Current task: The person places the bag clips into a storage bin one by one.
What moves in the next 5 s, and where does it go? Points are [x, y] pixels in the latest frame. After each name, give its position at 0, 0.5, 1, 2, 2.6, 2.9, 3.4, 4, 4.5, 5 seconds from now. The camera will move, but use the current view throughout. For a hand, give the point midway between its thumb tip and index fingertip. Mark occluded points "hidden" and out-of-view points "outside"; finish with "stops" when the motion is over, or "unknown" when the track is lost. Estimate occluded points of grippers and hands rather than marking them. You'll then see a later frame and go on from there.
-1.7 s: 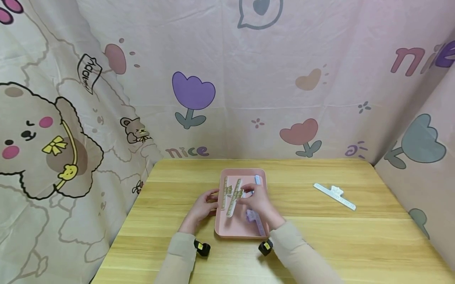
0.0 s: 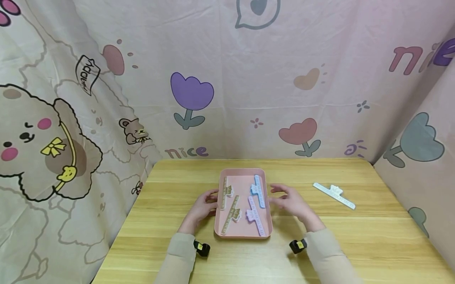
pale blue-white bag clip: [335, 194] [335, 194] [335, 194] [327, 195] [318, 205] [316, 206] [315, 203] [313, 203] stops
right hand: [267, 193] [300, 188] [324, 186] [336, 191] [323, 198] [320, 200] [320, 199] [317, 203] [317, 202] [315, 200]

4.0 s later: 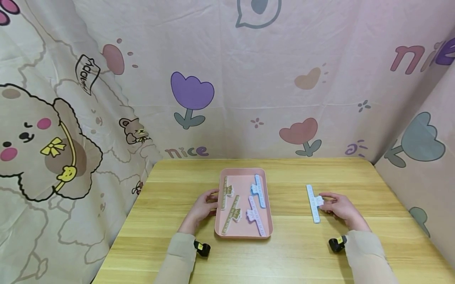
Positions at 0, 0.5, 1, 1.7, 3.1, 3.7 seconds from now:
pale blue-white bag clip: [314, 203] [314, 203] [312, 201] [297, 193] [256, 181] [249, 188]
right hand: [318, 203] [317, 202] [316, 200] [301, 193] [258, 179] [247, 185]

